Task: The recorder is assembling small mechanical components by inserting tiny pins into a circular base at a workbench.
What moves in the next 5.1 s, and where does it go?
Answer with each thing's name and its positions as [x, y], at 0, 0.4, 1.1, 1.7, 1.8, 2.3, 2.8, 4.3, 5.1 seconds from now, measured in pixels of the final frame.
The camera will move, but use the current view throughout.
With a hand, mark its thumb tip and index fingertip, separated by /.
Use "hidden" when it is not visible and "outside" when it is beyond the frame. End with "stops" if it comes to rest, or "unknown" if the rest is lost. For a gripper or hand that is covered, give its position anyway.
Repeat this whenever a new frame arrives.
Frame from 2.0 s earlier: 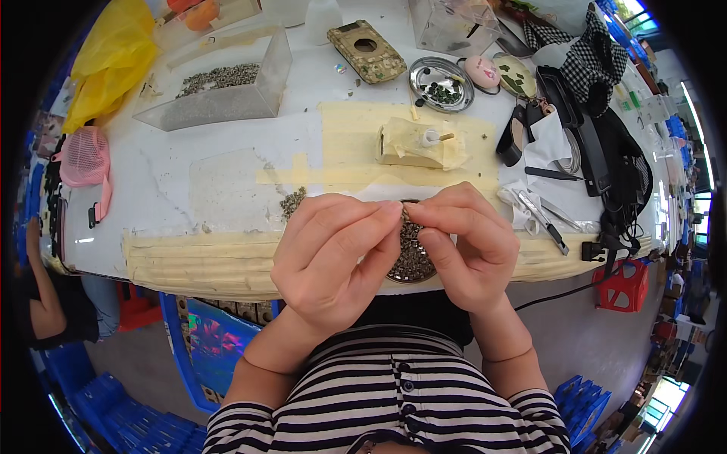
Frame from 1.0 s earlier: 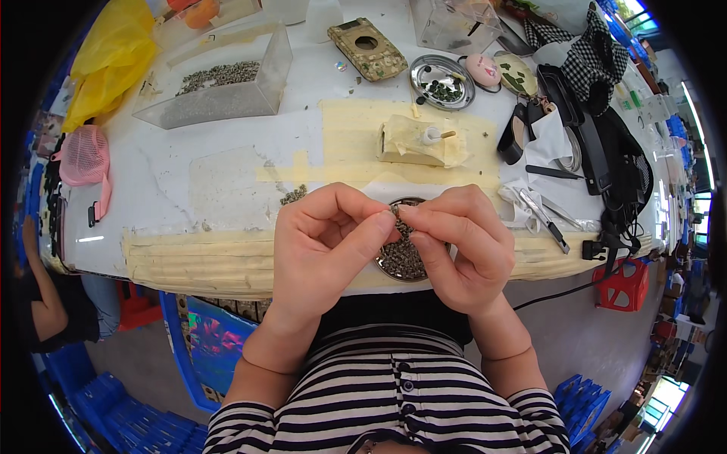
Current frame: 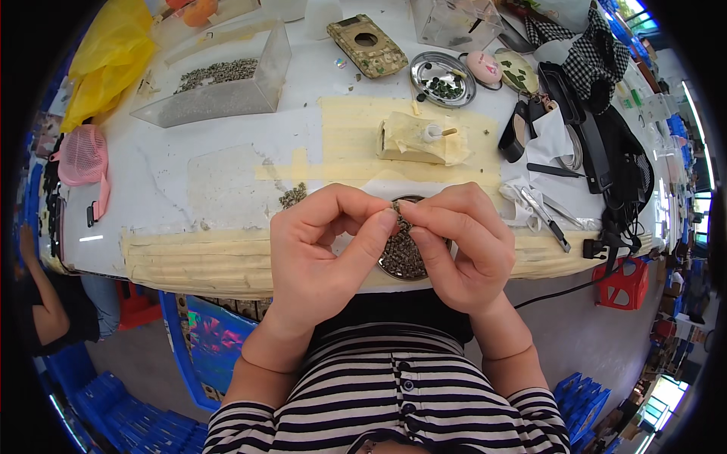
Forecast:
small metal track link: [395, 209] [398, 203] [401, 212] [406, 224] [409, 224] [408, 230] [411, 232] [397, 218] [405, 221]
left hand: [387, 221]/[389, 211] [382, 213]/[385, 200] [385, 218]/[389, 208] [393, 233]/[394, 222] [397, 235]/[398, 223] [394, 230]/[402, 220] [393, 233]/[405, 219] [387, 228]/[390, 221] [395, 233]/[397, 223]
right hand: [412, 226]/[406, 206] [413, 224]/[414, 204] [406, 238]/[408, 211] [415, 235]/[421, 217] [420, 231]/[427, 218] [410, 233]/[424, 223] [413, 235]/[425, 226] [419, 231]/[423, 211] [418, 230]/[418, 211]

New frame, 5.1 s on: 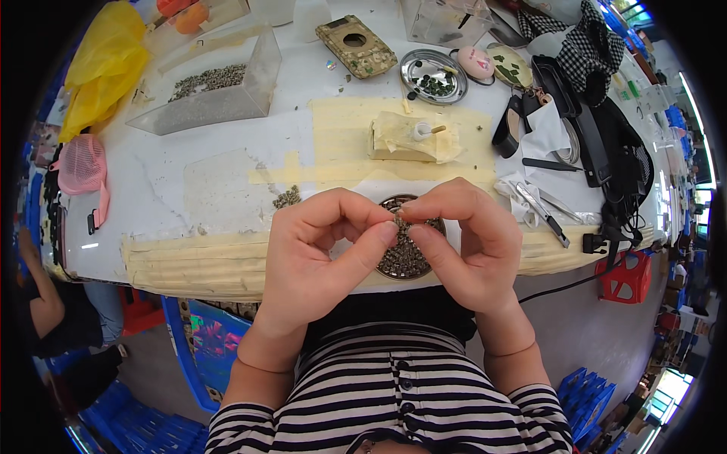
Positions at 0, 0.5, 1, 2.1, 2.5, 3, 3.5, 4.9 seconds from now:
small metal track link: [398, 220] [393, 214] [399, 222] [394, 204] [399, 216] [397, 223] [398, 227] [350, 230]
left hand: [387, 232]/[389, 222] [383, 228]/[385, 218] [385, 231]/[393, 221] [389, 231]/[379, 206] [385, 222]/[387, 210] [385, 229]/[386, 215] [385, 232]/[389, 217] [339, 239]/[338, 230]
right hand: [411, 229]/[409, 210] [410, 231]/[404, 212] [409, 224]/[396, 202] [413, 214]/[412, 206] [411, 215]/[412, 206] [405, 215]/[405, 214] [405, 218]/[402, 218] [442, 203]/[444, 202]

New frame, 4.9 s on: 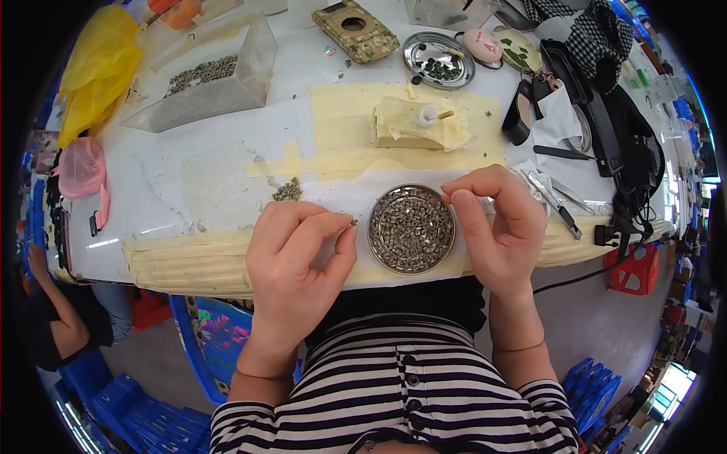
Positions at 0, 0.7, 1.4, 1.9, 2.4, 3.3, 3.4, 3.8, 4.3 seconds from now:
small metal track link: [353, 222] [384, 232] hidden hidden hidden hidden hidden hidden hidden
left hand: [342, 232]/[340, 223] [368, 241]/[371, 229] [339, 335]/[340, 328] [330, 322]/[327, 316] [324, 319]/[325, 329] [313, 301]/[330, 313] [308, 307]/[326, 316] [324, 326]/[319, 332] [144, 123]/[150, 106]
right hand: [450, 193]/[452, 192] [445, 192]/[447, 189] [458, 197]/[456, 192] [450, 203]/[453, 199] [507, 184]/[505, 182] [555, 157]/[549, 155] [553, 160]/[547, 158] [403, 239]/[411, 222] [405, 246]/[408, 230]

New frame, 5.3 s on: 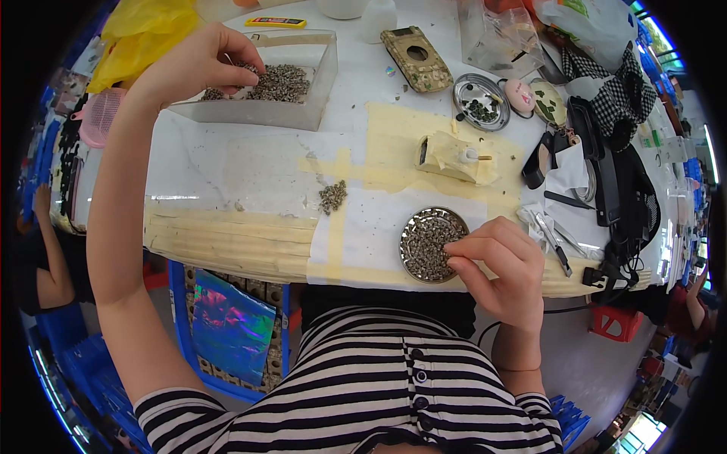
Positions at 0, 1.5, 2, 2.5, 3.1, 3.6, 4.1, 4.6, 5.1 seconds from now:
small metal track link: hidden hidden hidden [395, 223] [422, 219] [419, 222] stops
pinch of small metal parts: [252, 73] [327, 199] [341, 181] stops
left hand: [251, 80]/[253, 73] [330, 208]/[341, 195] [345, 209]/[356, 186] [386, 228]/[393, 204] [405, 227]/[413, 208] [407, 228]/[417, 212] [405, 230]/[419, 213] [406, 227]/[413, 209] [402, 226]/[408, 208]
right hand: [449, 259]/[457, 250] [421, 277]/[428, 265] [477, 247]/[491, 236] [411, 239]/[420, 224] [427, 224]/[434, 218] [423, 225]/[423, 219] [423, 222]/[417, 217] [423, 222]/[423, 216] [422, 218]/[424, 215]

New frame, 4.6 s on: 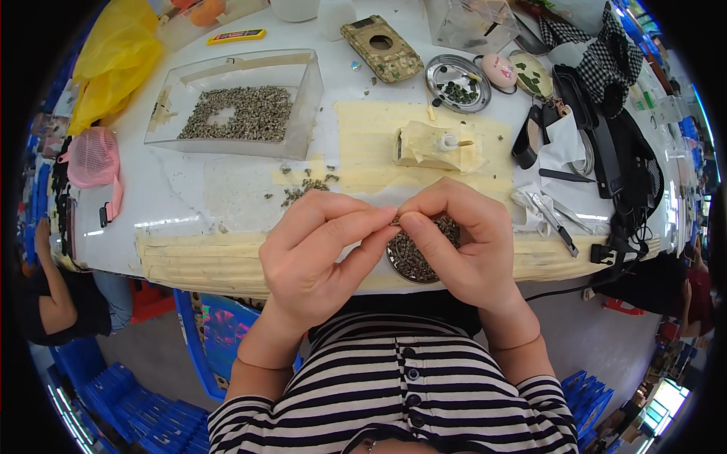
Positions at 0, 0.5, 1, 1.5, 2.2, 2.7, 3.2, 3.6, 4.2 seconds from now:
small metal track link: [395, 221] [394, 221] [388, 220] [393, 224] [392, 220] [396, 218] [387, 217] [410, 197] [408, 194]
left hand: [386, 229]/[389, 210] [382, 228]/[383, 209] [380, 232]/[378, 211] [384, 235]/[388, 224] [385, 235]/[386, 209] [379, 228]/[384, 207] [379, 222]/[375, 206] [396, 209]/[397, 191] [396, 202]/[398, 186]
right hand: [403, 221]/[403, 215] [402, 217]/[404, 214] [402, 230]/[395, 210] [407, 228]/[404, 213] [403, 224]/[411, 214] [409, 221]/[418, 216] [407, 224]/[404, 203] [483, 148]/[492, 135] [480, 148]/[491, 143]

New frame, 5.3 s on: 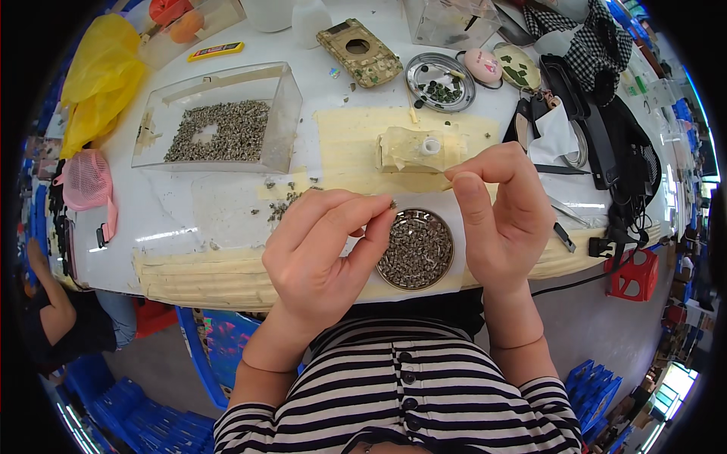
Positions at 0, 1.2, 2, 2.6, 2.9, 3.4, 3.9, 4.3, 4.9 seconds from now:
small metal track link: [393, 204] [386, 208] [380, 216] [378, 218] [393, 224] [387, 219] [386, 218] [388, 219] [382, 217]
thin wooden applicator stick: [429, 191] hidden [440, 153] stops
left hand: [378, 212]/[379, 198] [375, 218]/[376, 197] [372, 228]/[370, 208] [373, 229]/[370, 210] [379, 230]/[383, 215] [378, 232]/[375, 213] [374, 226]/[375, 208] [376, 230]/[380, 211] [374, 226]/[371, 208]
right hand: [447, 176]/[457, 179] [458, 138]/[474, 124] [393, 247]/[387, 211] [388, 248]/[382, 217] [395, 243]/[389, 210] [392, 239]/[389, 213] [391, 241]/[391, 213] [394, 234]/[387, 209] [393, 240]/[392, 214]

